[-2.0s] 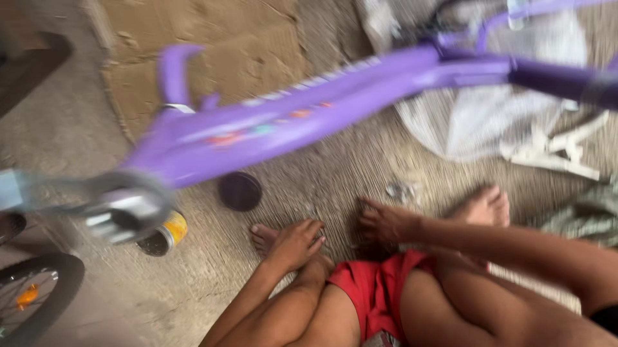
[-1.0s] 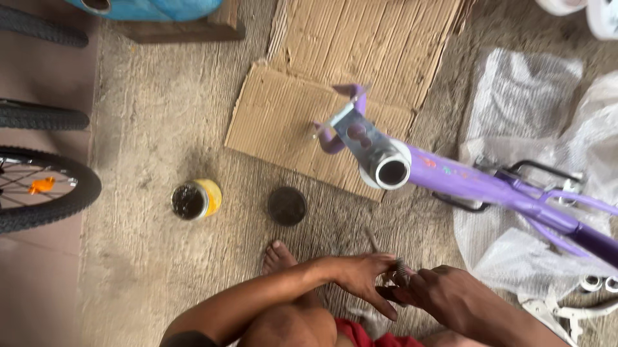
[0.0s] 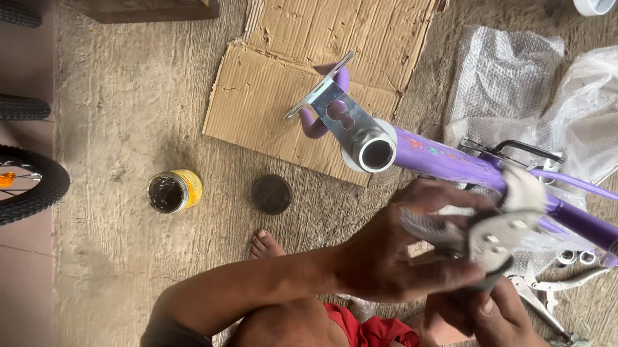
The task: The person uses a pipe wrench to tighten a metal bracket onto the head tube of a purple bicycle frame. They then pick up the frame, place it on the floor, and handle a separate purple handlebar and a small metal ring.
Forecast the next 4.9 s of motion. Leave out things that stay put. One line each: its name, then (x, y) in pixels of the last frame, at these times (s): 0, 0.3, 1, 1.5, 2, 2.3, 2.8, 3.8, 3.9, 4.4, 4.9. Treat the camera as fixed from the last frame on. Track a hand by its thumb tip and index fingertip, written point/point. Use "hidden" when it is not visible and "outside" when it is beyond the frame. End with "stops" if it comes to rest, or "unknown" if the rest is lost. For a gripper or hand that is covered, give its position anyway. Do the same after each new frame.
silver locking pliers with dark handle: (478, 255) (435, 234) (418, 213) (457, 239) (517, 226) (558, 237) outside (607, 245) (606, 245) (605, 243) outside
left hand: (469, 275)/(487, 235) (452, 263)/(467, 227) (438, 224)/(456, 215) (458, 275)/(463, 251) (443, 250)/(448, 219) (435, 313)/(419, 288) (448, 307)/(436, 328) (430, 244)/(420, 247) (436, 245)/(429, 238) (432, 244)/(435, 223) (412, 232)/(424, 217)
right hand: (477, 295)/(460, 265) (448, 269)/(435, 236) (434, 258)/(429, 222) (484, 276)/(453, 261) (541, 262)/(492, 248) (558, 274)/(513, 246) outside/(583, 236) (589, 289)/(596, 260) (591, 291)/(599, 260) (582, 291)/(591, 262) (580, 283)/(584, 259)

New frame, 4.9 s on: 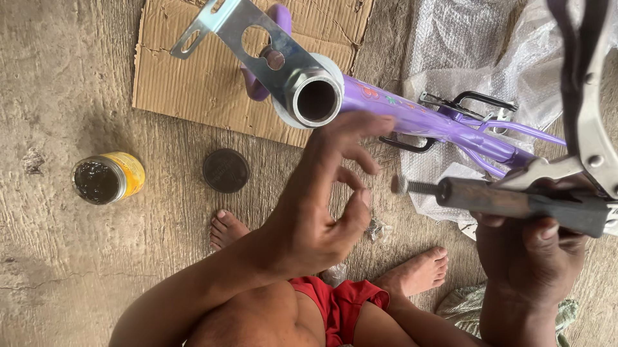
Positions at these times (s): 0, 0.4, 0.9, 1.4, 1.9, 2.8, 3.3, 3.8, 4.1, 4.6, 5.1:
silver locking pliers with dark handle: (570, 183) (548, 189) (544, 194) (536, 197) (432, 190) (393, 184) (389, 182) (440, 231) (517, 191) (519, 184) (510, 179)
left hand: (375, 196)/(386, 179) (388, 204)/(386, 190) (404, 216)/(393, 198) (392, 266)/(398, 217) (371, 272)/(352, 263) (373, 259)/(385, 262) (379, 252)/(381, 249) (360, 279)/(369, 294) (410, 266)/(406, 261) (383, 243)/(365, 237) (375, 217)/(365, 199)
right hand: (535, 227)/(538, 204) (522, 231)/(532, 202) (522, 230)/(528, 213) (526, 254)/(520, 227) (463, 233)/(474, 159) (424, 224)/(440, 142) (407, 224)/(449, 147) (487, 230)/(499, 177) (507, 218)/(526, 182) (500, 217)/(486, 177) (487, 211)/(472, 177)

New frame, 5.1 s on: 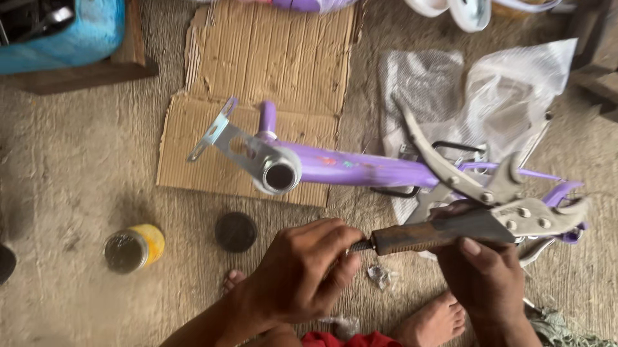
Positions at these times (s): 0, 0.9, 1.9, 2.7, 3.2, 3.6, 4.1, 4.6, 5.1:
silver locking pliers with dark handle: (478, 214) (497, 234) (512, 254) (397, 247) (374, 234) (359, 237) (354, 238) (363, 233) (361, 241)
left hand: (363, 261)/(354, 245) (356, 264)/(351, 257) (360, 295)/(353, 244) (349, 302)/(338, 300) (344, 285)/(339, 277) (344, 293)/(329, 255) (337, 285)/(322, 276) (360, 292)/(341, 264) (367, 295)/(348, 274)
right hand: (470, 246)/(453, 216) (486, 277)/(484, 248) (500, 292)/(477, 269) (430, 264)/(405, 222) (405, 248)/(387, 211) (394, 258)/(373, 218) (390, 264)/(377, 220) (393, 259)/(383, 209) (393, 266)/(376, 216)

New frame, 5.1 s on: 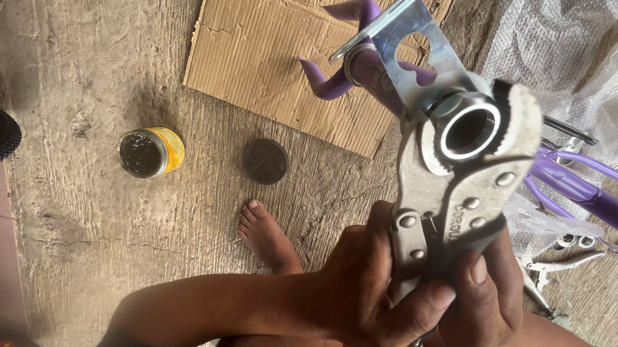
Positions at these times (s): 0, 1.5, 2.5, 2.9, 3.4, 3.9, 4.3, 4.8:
silver locking pliers with dark handle: (444, 224) outside outside outside outside (595, 234) (486, 225) (465, 202)
left hand: (440, 288)/(441, 269) (503, 325)/outside (507, 325)/(477, 292) (503, 287)/(477, 286) (471, 300)/(481, 311) (407, 311)/(446, 270) (404, 317)/(449, 262) (423, 286)/(445, 279)
right hand: (479, 263)/(457, 193) outside outside outside outside outside/(566, 194) (534, 246)/(498, 167) (511, 222)/(484, 148)

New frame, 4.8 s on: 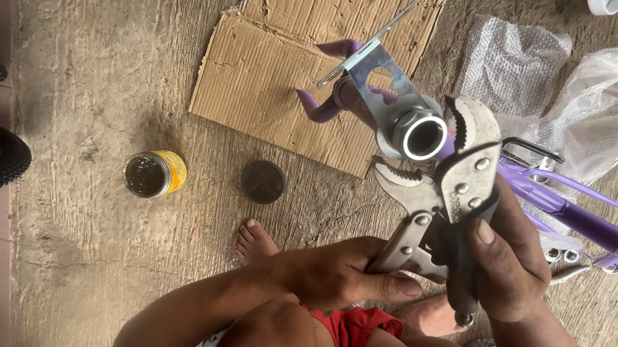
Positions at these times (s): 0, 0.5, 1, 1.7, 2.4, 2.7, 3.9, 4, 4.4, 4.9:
silver locking pliers with dark handle: (446, 212) (424, 209) (423, 214) (419, 209) (419, 208) (420, 207) (323, 172) (308, 157) (290, 64) outside
purple bicycle frame: (512, 176) (512, 176) (512, 176) (512, 176) (512, 176) (512, 176) (477, 157) (475, 158) (472, 147) (488, 134)
left hand: (413, 292)/(434, 288) (426, 284)/(434, 298) (429, 290)/(444, 288) (419, 326)/(420, 321) (440, 318)/(443, 301) (452, 310)/(454, 286) (287, 262)/(277, 237) (243, 240)/(241, 199) (183, 87)/outside (240, 28)/outside
right hand: (485, 226)/(459, 163) (464, 227)/(443, 170) (455, 229)/(445, 170) (456, 225)/(441, 175) (436, 252)/(381, 205) (435, 268)/(374, 238) (421, 138)/(449, 132) (416, 138)/(446, 130) (415, 114)/(446, 114) (440, 92)/(484, 77)

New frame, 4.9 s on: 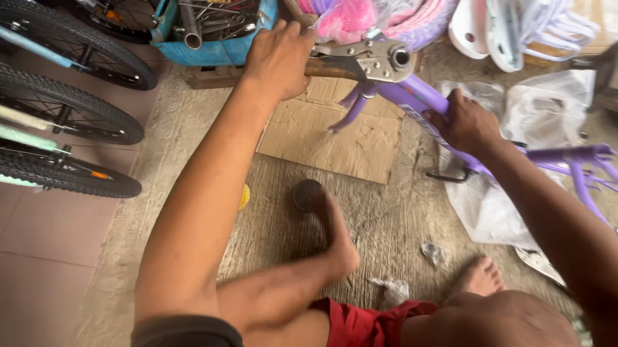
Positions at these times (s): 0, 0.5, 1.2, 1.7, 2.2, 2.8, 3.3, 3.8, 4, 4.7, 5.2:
silver locking pliers with dark handle: (348, 60) (361, 99) (340, 71) (332, 76) (332, 84) (328, 83) (326, 71) (341, 120) (349, 119) (393, 140) (402, 141)
purple bicycle frame: (464, 130) (483, 142) (468, 121) (468, 121) (463, 116) (463, 120) (463, 124) (459, 127) (457, 128) (467, 138) (467, 138)
slotted metal bracket: (375, 37) (375, 37) (375, 37) (375, 37) (379, 36) (377, 39) (372, 42) (372, 50) (372, 53) (376, 59) (376, 59)
left hand: (302, 80)/(304, 43) (341, 145)/(325, 117) (277, 73)/(291, 35) (273, 85)/(276, 35) (280, 102)/(273, 56) (271, 98)/(269, 54) (267, 60)/(280, 26) (305, 172)/(287, 131) (329, 170)/(306, 150) (388, 194)/(387, 197) (418, 193)/(413, 192)
right hand: (425, 117)/(451, 107) (424, 163)/(415, 142) (390, 150)/(392, 121) (418, 78)/(412, 60) (377, 40)/(375, 34) (379, 39)/(377, 34) (376, 39)/(375, 46) (375, 38)/(373, 49) (377, 41)/(373, 50) (395, 184)/(381, 170) (420, 194)/(415, 172)

